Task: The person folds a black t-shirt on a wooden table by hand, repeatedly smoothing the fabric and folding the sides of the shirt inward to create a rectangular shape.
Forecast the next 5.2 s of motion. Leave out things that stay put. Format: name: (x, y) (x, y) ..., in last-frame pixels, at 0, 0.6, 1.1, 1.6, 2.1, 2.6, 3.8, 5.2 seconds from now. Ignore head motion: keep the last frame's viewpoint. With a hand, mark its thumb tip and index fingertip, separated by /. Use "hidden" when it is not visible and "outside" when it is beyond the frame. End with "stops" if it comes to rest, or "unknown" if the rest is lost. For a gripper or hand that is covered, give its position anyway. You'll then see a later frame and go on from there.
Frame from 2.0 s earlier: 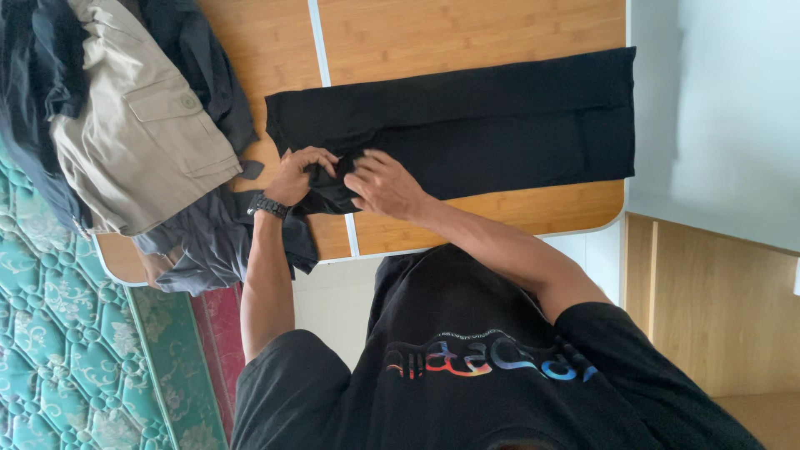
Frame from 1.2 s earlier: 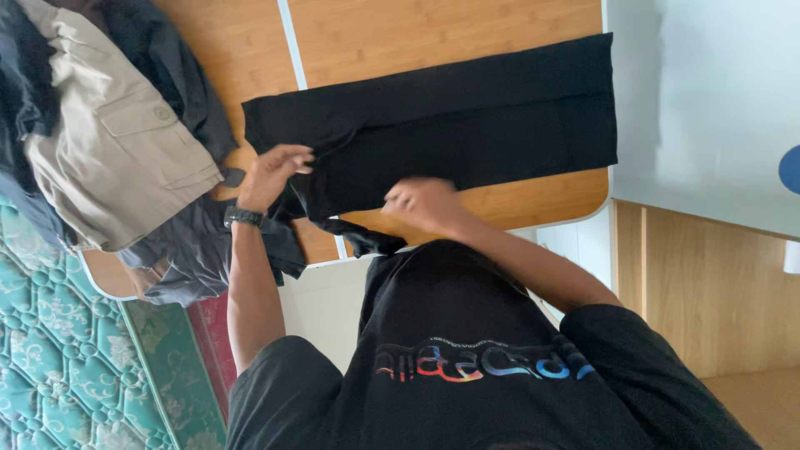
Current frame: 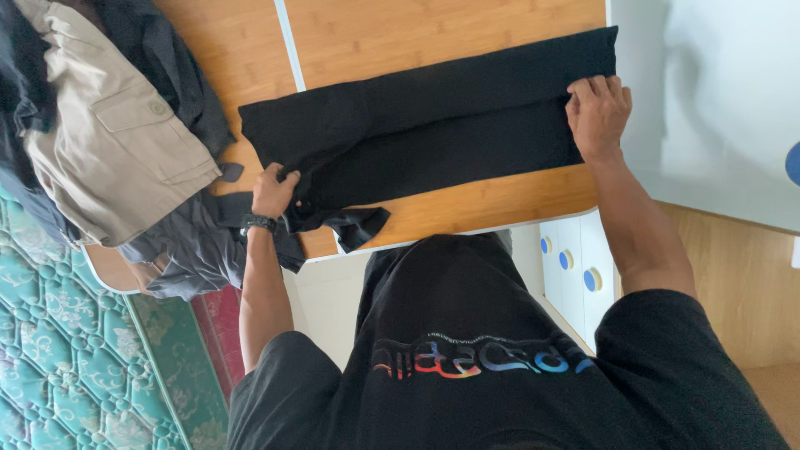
left hand: (296, 173)/(287, 173) (315, 125)/(292, 102) (386, 122)/(370, 84) (333, 137)/(309, 101) (332, 136)/(304, 98) (373, 125)/(345, 84) (460, 103)/(458, 67) (379, 117)/(354, 84)
right hand: (580, 98)/(574, 95) (539, 89)/(551, 62) (425, 122)/(430, 77) (555, 71)/(580, 28) (555, 63)/(586, 18) (494, 89)/(514, 37) (559, 67)/(587, 20) (454, 102)/(468, 56)

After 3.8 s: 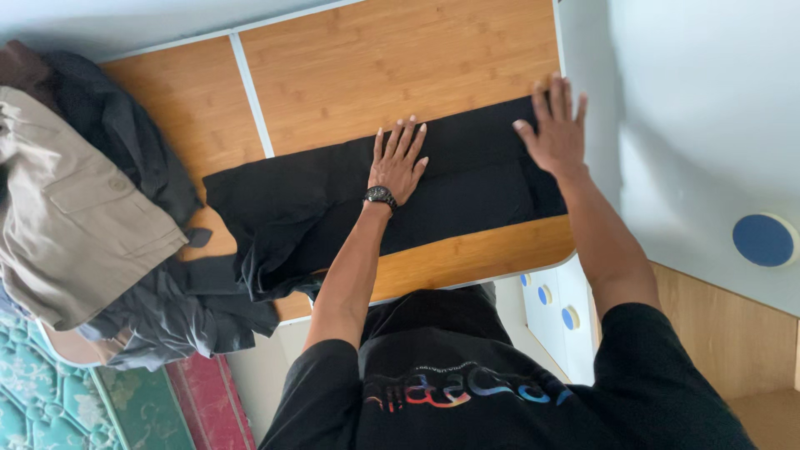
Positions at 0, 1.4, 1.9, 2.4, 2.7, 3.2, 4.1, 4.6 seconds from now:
left hand: (426, 158)/(422, 126) (351, 174)/(324, 145) (339, 174)/(324, 145) (293, 177)/(263, 155) (377, 173)/(359, 141) (376, 172)/(359, 141) (390, 173)/(380, 135) (435, 151)/(431, 115)
right hand: (514, 123)/(535, 82) (421, 158)/(430, 117) (441, 153)/(449, 113) (467, 139)/(488, 96) (411, 160)/(416, 118) (415, 150)/(425, 107) (432, 143)/(448, 100) (444, 151)/(456, 109)

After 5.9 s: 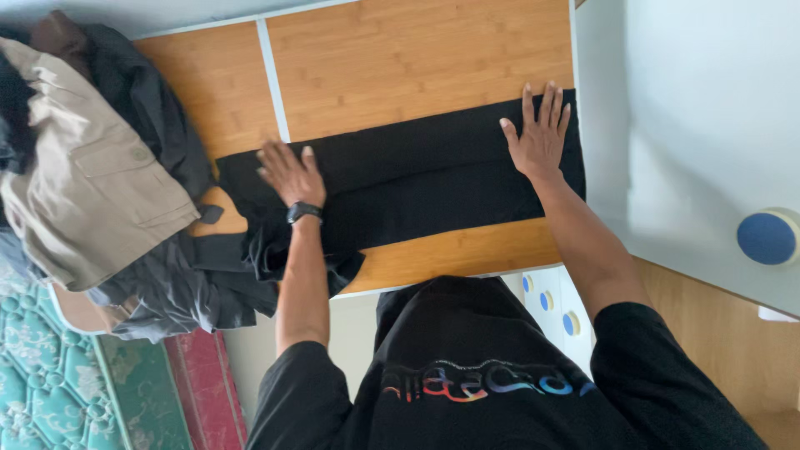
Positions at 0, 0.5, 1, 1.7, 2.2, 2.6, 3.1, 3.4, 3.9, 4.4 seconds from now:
left hand: (307, 148)/(275, 135) (291, 154)/(248, 145) (321, 148)/(283, 129) (439, 153)/(430, 122) (439, 151)/(431, 119) (335, 151)/(307, 134) (308, 154)/(280, 140) (361, 154)/(337, 127) (288, 165)/(258, 148) (354, 148)/(329, 125)
right hand: (501, 117)/(528, 83) (500, 120)/(529, 83) (497, 121)/(525, 82) (463, 143)/(475, 104) (508, 121)/(536, 85) (504, 123)/(533, 85) (491, 128)/(518, 90) (437, 162)/(446, 121) (517, 118)/(543, 83) (432, 144)/(443, 103)

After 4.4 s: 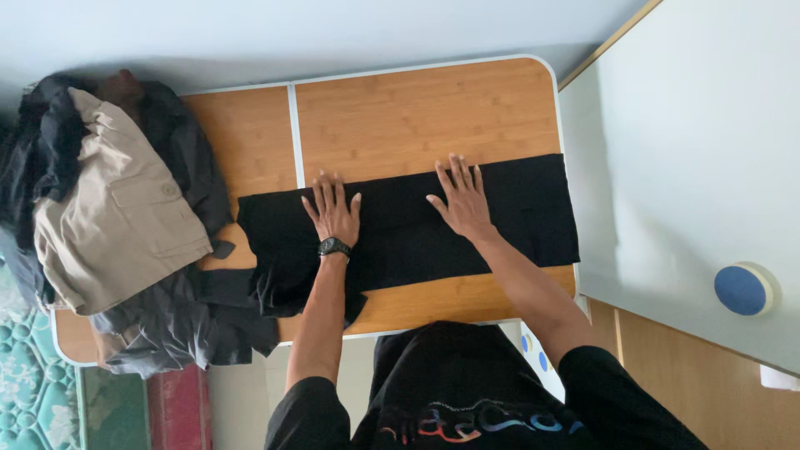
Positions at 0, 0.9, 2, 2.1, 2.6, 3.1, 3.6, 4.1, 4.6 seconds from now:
left hand: (357, 196)/(335, 175) (305, 205)/(275, 191) (310, 210)/(277, 186) (311, 210)/(284, 190) (309, 208)/(274, 191) (355, 205)/(333, 182) (348, 206)/(329, 182) (297, 211)/(262, 199) (413, 207)/(396, 177)
right hand: (428, 197)/(440, 163) (473, 193)/(487, 163) (468, 196)/(486, 164) (462, 200)/(478, 168) (468, 198)/(485, 165) (463, 198)/(482, 162) (497, 187)/(516, 156) (507, 183)/(529, 154) (439, 202)/(448, 168)

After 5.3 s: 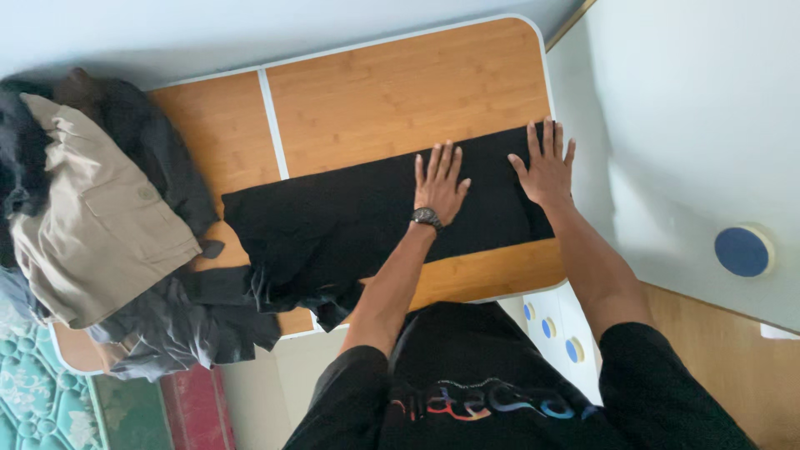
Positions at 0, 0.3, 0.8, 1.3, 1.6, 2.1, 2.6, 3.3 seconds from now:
left hand: (467, 179)/(457, 147) (446, 180)/(431, 151) (298, 196)/(271, 178) (281, 201)/(238, 187) (304, 196)/(270, 179) (388, 188)/(366, 158) (398, 193)/(380, 164) (385, 192)/(376, 166)
right hand: (513, 156)/(535, 123) (513, 156)/(535, 123) (510, 153)/(532, 120) (511, 153)/(532, 121) (479, 164)/(498, 128) (428, 185)/(436, 147) (503, 154)/(521, 122) (440, 180)/(450, 145)

